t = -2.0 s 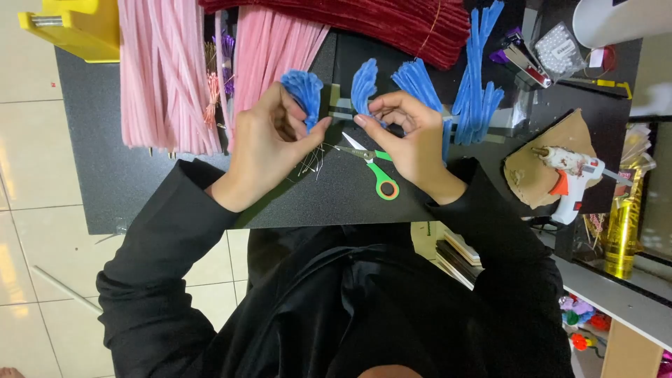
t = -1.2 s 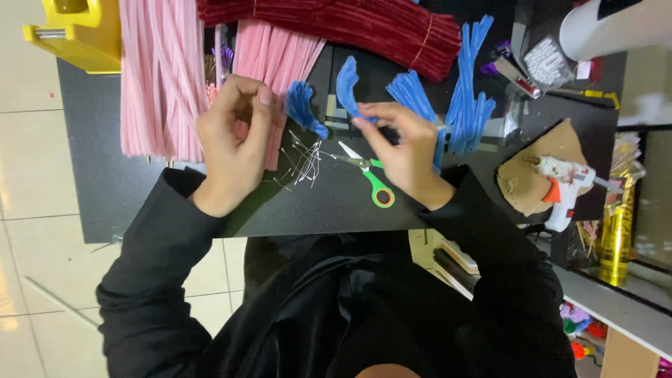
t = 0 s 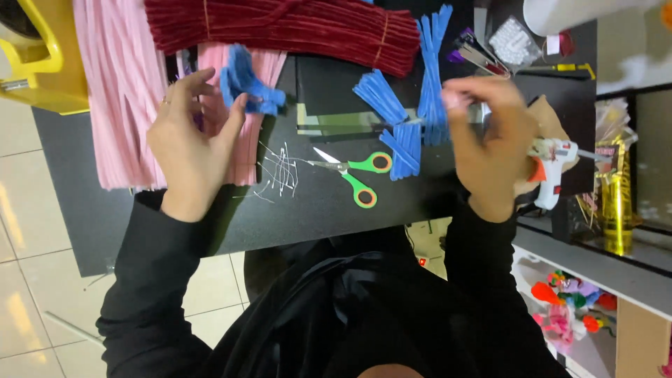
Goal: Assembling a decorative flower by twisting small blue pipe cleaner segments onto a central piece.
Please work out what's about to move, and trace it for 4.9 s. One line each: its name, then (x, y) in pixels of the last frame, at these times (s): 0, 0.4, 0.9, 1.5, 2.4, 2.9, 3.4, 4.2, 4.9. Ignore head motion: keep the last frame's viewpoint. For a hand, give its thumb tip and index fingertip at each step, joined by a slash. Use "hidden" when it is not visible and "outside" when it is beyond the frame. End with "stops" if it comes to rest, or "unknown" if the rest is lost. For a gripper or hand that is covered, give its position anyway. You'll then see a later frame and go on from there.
pair of blue pipe cleaners: hidden hidden (445, 80) (438, 89) (362, 241) (360, 186) (343, 226) (341, 205) (290, 171)
left hand: (241, 96)/(213, 77) (198, 125)/(204, 112) (260, 165)/(274, 157) (289, 179)/(302, 174) (331, 202)/(356, 188) (343, 190)/(344, 179) (334, 228)/(352, 216) (322, 166)/(326, 162) (227, 139)/(238, 132)
right hand: (450, 93)/(450, 86) (464, 116)/(456, 119) (466, 121)/(468, 118) (441, 138)/(451, 139) (394, 198)/(385, 194) (342, 176)/(343, 166) (338, 225)/(338, 219) (323, 184)/(317, 188) (382, 190)/(372, 188)

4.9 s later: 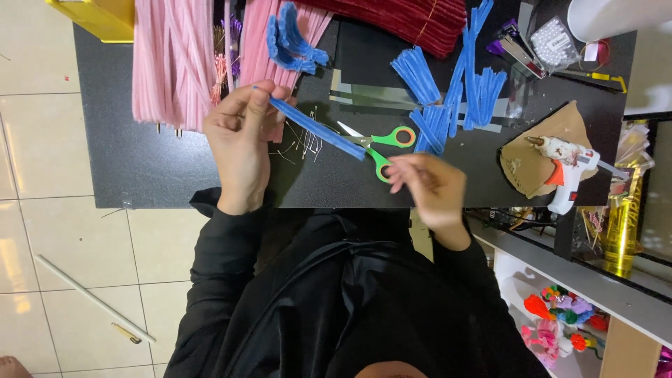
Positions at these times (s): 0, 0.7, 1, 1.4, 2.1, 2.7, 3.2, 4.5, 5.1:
pair of blue pipe cleaners: (317, 128) (353, 160) (349, 163) (328, 139) (239, 140) (203, 153) (205, 151) (205, 154) (361, 116)
left hand: (261, 86)/(272, 81) (313, 124)/(319, 90) (351, 134)/(361, 115) (316, 112)/(331, 98) (181, 118)/(188, 96) (139, 137)/(145, 115) (138, 131)/(147, 111) (144, 120)/(159, 101) (352, 81)/(345, 51)
right hand: (402, 163)/(392, 160) (338, 156)/(332, 159) (336, 160)/(330, 165) (351, 166)/(341, 185) (397, 231)/(346, 244) (379, 226)/(341, 233) (395, 189)/(372, 194) (450, 250)/(421, 239) (366, 114)/(369, 65)

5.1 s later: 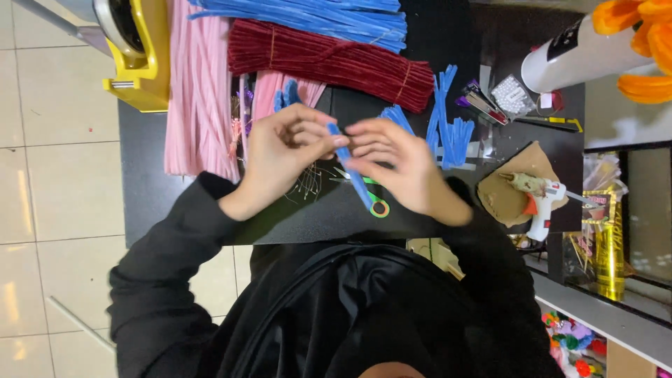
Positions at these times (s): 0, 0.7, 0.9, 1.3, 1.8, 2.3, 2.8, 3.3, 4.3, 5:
pair of blue pipe cleaners: (351, 168) (354, 145) (350, 153) (344, 158) (334, 159) (336, 161) (339, 156) (335, 158) stops
left hand: (342, 143)/(336, 121) (321, 122)/(323, 99) (326, 130)/(322, 97) (334, 129)/(333, 122) (330, 121)/(331, 106) (334, 126)/(331, 117) (329, 116)/(333, 107) (337, 129)/(336, 114) (330, 129)/(331, 118) (334, 136)/(332, 122)
right hand: (355, 165)/(355, 129) (343, 131)/(348, 113) (342, 137)/(351, 111) (333, 140)/(336, 130) (334, 141)/(340, 117) (333, 145)/(336, 130) (339, 137)/(341, 125) (334, 144)/(338, 129) (347, 126)/(337, 132) (342, 128)/(341, 127)

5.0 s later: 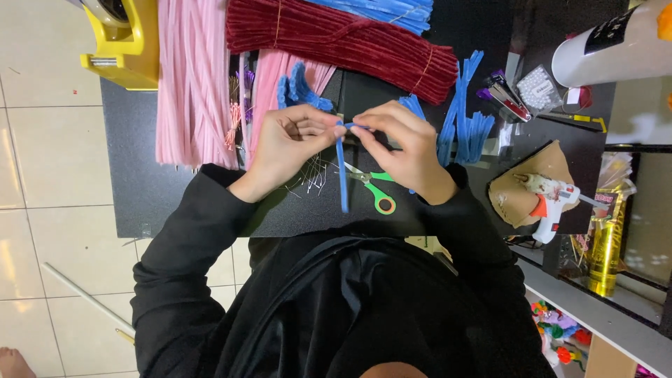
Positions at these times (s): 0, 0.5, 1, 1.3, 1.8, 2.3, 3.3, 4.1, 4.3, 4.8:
left hand: (344, 133)/(343, 117) (344, 130)/(340, 118) (347, 130)/(343, 117) (345, 125)/(342, 111) (343, 124)/(336, 103) (342, 124)/(317, 112) (337, 119)/(303, 107) (342, 136)/(307, 115) (342, 140)/(310, 123) (342, 133)/(304, 124)
right hand: (354, 126)/(353, 126) (354, 128)/(354, 130) (353, 134)/(352, 130) (357, 128)/(354, 120) (355, 129)/(349, 118) (352, 131)/(347, 123) (347, 134)/(346, 126) (351, 130)/(362, 141) (352, 134)/(357, 136) (351, 128)/(353, 127)

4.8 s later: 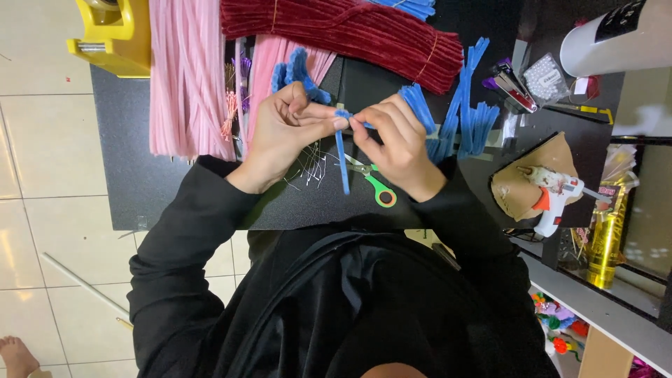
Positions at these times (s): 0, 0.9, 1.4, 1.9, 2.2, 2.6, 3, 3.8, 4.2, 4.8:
pair of blue pipe cleaners: (340, 141) (346, 133) (341, 130) (339, 130) (339, 131) (342, 129) (341, 129) (344, 126) (342, 125) (339, 119)
left hand: (342, 123)/(302, 114) (343, 111)/(330, 95) (342, 110)/(329, 95) (336, 111)/(299, 99) (340, 115)/(302, 99) (339, 120)/(299, 103) (340, 120)/(299, 108) (340, 114)/(300, 108) (341, 115)/(304, 109) (334, 109)/(298, 99)

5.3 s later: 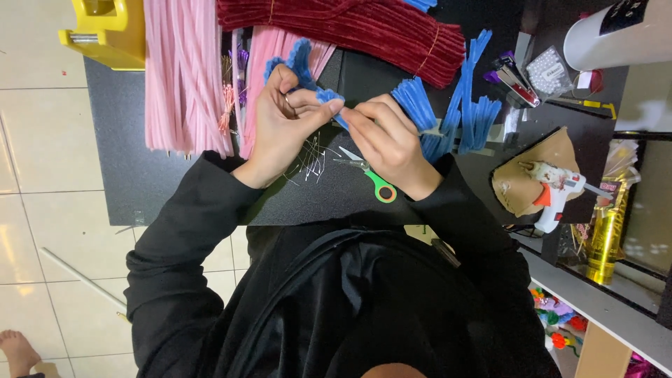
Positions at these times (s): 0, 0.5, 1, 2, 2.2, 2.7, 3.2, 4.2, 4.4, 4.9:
pair of blue pipe cleaners: (336, 109) (325, 105) (346, 113) (351, 109) (348, 109) (339, 106) (343, 120) (343, 109) (341, 110) (342, 115)
left hand: (337, 104)/(292, 94) (321, 99)/(290, 86) (332, 106)/(342, 59) (356, 125)/(346, 78) (349, 110)/(345, 89) (342, 116)/(330, 95) (342, 126)/(315, 106) (336, 116)/(296, 104) (339, 117)/(297, 107) (341, 117)/(300, 109)
right hand: (346, 117)/(345, 110) (398, 112)/(384, 134) (359, 112)/(357, 104) (354, 114)/(362, 100) (349, 116)/(354, 104) (358, 111)/(347, 112) (354, 116)/(359, 114) (355, 112)/(357, 110) (357, 112)/(357, 112) (348, 124)/(349, 118)

